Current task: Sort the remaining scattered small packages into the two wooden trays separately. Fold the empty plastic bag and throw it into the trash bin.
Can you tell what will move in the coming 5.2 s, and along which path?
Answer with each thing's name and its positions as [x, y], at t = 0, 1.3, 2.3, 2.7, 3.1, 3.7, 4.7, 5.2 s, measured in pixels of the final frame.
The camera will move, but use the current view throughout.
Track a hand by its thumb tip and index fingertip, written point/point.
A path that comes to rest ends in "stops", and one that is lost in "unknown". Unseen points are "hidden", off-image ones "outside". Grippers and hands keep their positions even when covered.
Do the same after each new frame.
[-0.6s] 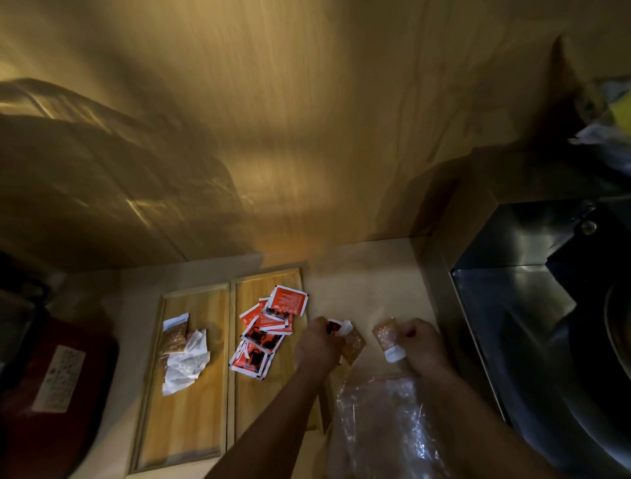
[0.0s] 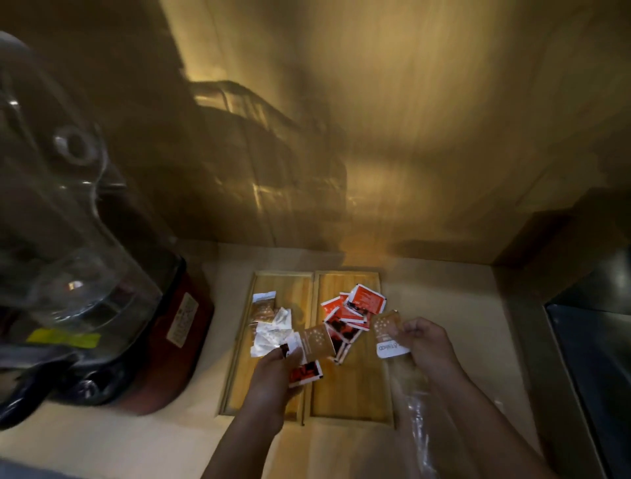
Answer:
brown snack packet with white end: [312, 344] [265, 362] stops
brown snack packet with white end: [388, 333] [275, 377] [275, 384] stops
red and black sachet: [305, 372] [231, 396] [347, 372] stops
clear plastic zip bag: [432, 425] [432, 425] [432, 425] [464, 474] outside [461, 441] [411, 441] outside
left hand: [301, 351]/[308, 344] [221, 386]/[233, 383] [345, 356]/[337, 366] [445, 443]/[418, 454] [435, 452]/[435, 442] [430, 409]/[432, 410] [344, 407]/[368, 400] outside
right hand: [389, 331]/[399, 335] [274, 364]/[269, 371] [456, 424]/[443, 424] [496, 450]/[506, 440] [490, 468]/[495, 471] [491, 427]/[503, 436] [452, 414]/[454, 431] [326, 466]/outside

